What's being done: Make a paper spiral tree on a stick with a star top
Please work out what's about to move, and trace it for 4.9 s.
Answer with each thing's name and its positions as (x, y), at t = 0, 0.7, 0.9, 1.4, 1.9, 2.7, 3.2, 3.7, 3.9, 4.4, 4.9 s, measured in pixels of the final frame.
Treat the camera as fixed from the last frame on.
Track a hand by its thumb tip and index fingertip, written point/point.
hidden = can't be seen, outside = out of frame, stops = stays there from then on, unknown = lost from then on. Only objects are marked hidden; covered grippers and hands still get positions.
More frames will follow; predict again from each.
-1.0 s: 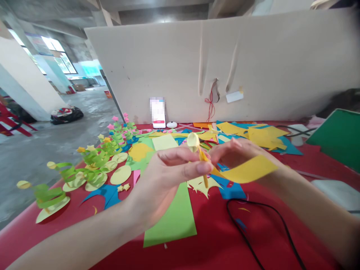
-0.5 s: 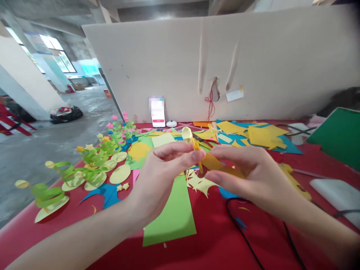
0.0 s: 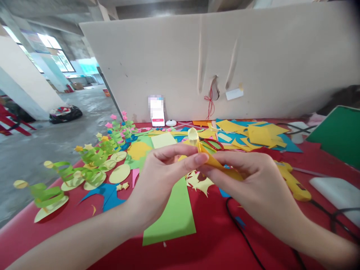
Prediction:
thin yellow stick with pale star top: (198, 148) (199, 145) (199, 143) (198, 143) (204, 136) (219, 123) (206, 134) (216, 122) (238, 108) (232, 111) (194, 146)
long yellow paper strip: (220, 167) (220, 161) (219, 158) (217, 156) (218, 149) (206, 128) (196, 161) (208, 155) (221, 140) (214, 133) (205, 127)
left hand: (203, 154)/(202, 154) (202, 155)/(201, 150) (199, 150)/(201, 141) (198, 147)/(199, 146) (189, 140)/(197, 141) (170, 124)/(173, 125) (187, 140)/(188, 139) (187, 136)/(201, 141) (208, 159)/(212, 156) (204, 155)/(207, 161) (194, 151)/(196, 156)
right hand: (202, 168)/(205, 185) (200, 170)/(202, 175) (201, 170)/(203, 175) (200, 171)/(203, 173) (207, 155)/(207, 168) (221, 137)/(219, 146) (207, 152)/(204, 152) (218, 138)/(212, 139) (238, 124)/(232, 122) (229, 127)/(224, 124) (199, 158)/(199, 167)

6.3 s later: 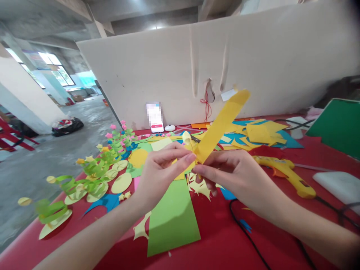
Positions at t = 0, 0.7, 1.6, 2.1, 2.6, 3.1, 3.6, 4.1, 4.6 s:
thin yellow stick with pale star top: (193, 152) (193, 153) (192, 154) (193, 154) (193, 155) (195, 151) (202, 143) (200, 145) (192, 174)
long yellow paper strip: (220, 126) (170, 153) (225, 127) (230, 130) (230, 130) (223, 137) (222, 143) (218, 147) (198, 140)
left hand: (193, 156)/(198, 163) (190, 160)/(196, 163) (199, 162)/(193, 167) (199, 161)/(199, 172) (188, 153)/(194, 166) (185, 146)/(188, 155) (176, 139)/(181, 144) (186, 149)/(192, 151) (187, 150)/(192, 153)
right hand: (194, 172)/(200, 182) (193, 173)/(198, 183) (194, 173)/(191, 185) (193, 173)/(193, 186) (192, 165)/(197, 184) (194, 160)/(192, 170) (204, 154)/(200, 162) (202, 155)/(197, 162) (189, 193)/(190, 206)

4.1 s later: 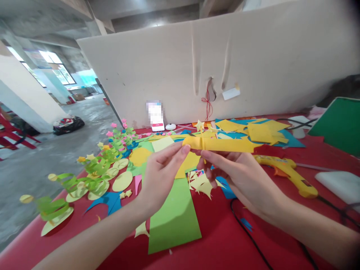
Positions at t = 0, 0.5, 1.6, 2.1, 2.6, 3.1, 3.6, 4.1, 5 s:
thin yellow stick with pale star top: (202, 143) (195, 172) (199, 149) (199, 154) (184, 148) (192, 155) (200, 156) (201, 158) (201, 161)
long yellow paper strip: (220, 145) (200, 138) (209, 150) (208, 156) (209, 155) (210, 162) (216, 161) (217, 164) (216, 170)
left hand: (188, 147)/(194, 149) (188, 149)/(194, 151) (193, 154)/(200, 150) (199, 157)/(209, 156) (186, 145)/(194, 155) (194, 155)/(205, 157) (185, 147)/(198, 149) (196, 160)/(202, 160) (202, 166)/(205, 165)
right hand: (204, 153)/(199, 160) (192, 191)/(193, 204) (197, 165)/(198, 168) (195, 169)/(197, 175) (213, 161)/(223, 172) (201, 170)/(202, 164) (202, 167)/(201, 175) (202, 172)/(213, 186) (204, 173)/(205, 182)

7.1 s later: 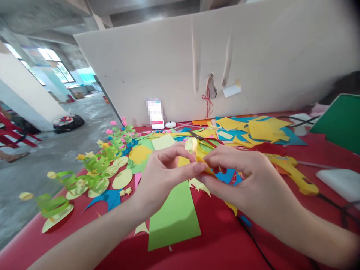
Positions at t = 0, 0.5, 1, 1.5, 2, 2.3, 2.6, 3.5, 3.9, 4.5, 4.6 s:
thin yellow stick with pale star top: (197, 157) (198, 155) (192, 152) (196, 156) (196, 157) (196, 154) (196, 151) (192, 144) (186, 145) stops
long yellow paper strip: (210, 171) (209, 167) (205, 163) (208, 169) (211, 173) (208, 167) (214, 186) (211, 167) (208, 160) (210, 157) (215, 159)
left hand: (203, 164)/(199, 165) (199, 161)/(207, 162) (192, 154)/(203, 155) (201, 163)/(199, 165) (204, 165)/(196, 166) (203, 162)/(203, 166) (197, 157)/(202, 155) (193, 150)/(196, 145) (194, 150)/(192, 152) (194, 150)/(201, 147) (195, 152)/(201, 148)
right hand: (201, 172)/(212, 186) (200, 170)/(213, 186) (199, 169)/(201, 174) (198, 173)/(201, 178) (198, 173)/(200, 186) (200, 171)/(205, 188) (198, 168)/(201, 183) (202, 168)/(203, 177) (202, 166)/(202, 175) (203, 164)/(203, 168) (204, 165)/(204, 170)

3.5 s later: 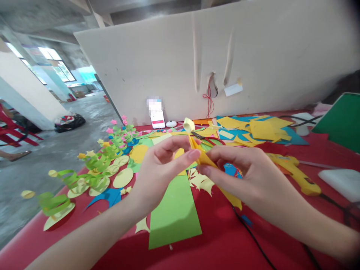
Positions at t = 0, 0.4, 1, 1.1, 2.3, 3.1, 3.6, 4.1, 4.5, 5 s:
thin yellow stick with pale star top: (193, 143) (187, 144) (188, 143) (189, 144) (189, 142) (202, 153) (203, 154) (206, 157) (208, 159) (213, 157)
long yellow paper strip: (213, 167) (209, 160) (211, 156) (216, 158) (209, 155) (230, 172) (229, 173) (229, 175) (234, 181) (238, 178)
left hand: (194, 149)/(198, 144) (195, 149)/(194, 150) (195, 149)/(202, 146) (197, 150)/(202, 146) (196, 151)/(200, 147) (205, 159)/(208, 160) (208, 162)/(211, 162) (212, 167)/(212, 169) (214, 169)/(217, 174) (209, 165)/(215, 166)
right hand: (203, 167)/(205, 176) (203, 165)/(204, 174) (204, 163)/(205, 167) (205, 164)/(205, 169) (202, 160)/(196, 160) (213, 152)/(211, 159) (212, 153)/(213, 162) (212, 159)/(212, 164) (210, 162)/(212, 169) (212, 156)/(212, 164)

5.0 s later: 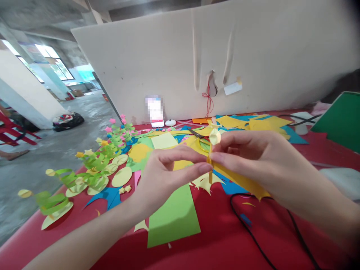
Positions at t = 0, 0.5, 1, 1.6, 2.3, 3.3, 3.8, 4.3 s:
thin yellow stick with pale star top: (211, 156) (212, 156) (209, 156) (196, 150) (196, 148) (186, 143) (183, 152) (188, 151)
long yellow paper strip: (237, 177) (238, 178) (230, 179) (229, 171) (230, 187) (233, 191) (237, 187) (240, 189)
left hand: (208, 164)/(214, 165) (208, 164)/(215, 167) (211, 168)/(211, 167) (200, 156)/(202, 153) (199, 156)/(202, 156) (196, 149)/(192, 155) (202, 156)/(196, 159) (203, 157)/(202, 163)
right hand: (211, 154)/(211, 163) (213, 159)/(215, 162) (210, 162)/(212, 166) (211, 147)/(205, 153) (201, 167)/(197, 175) (198, 171)/(188, 168) (196, 171)/(188, 171) (202, 168)/(199, 189)

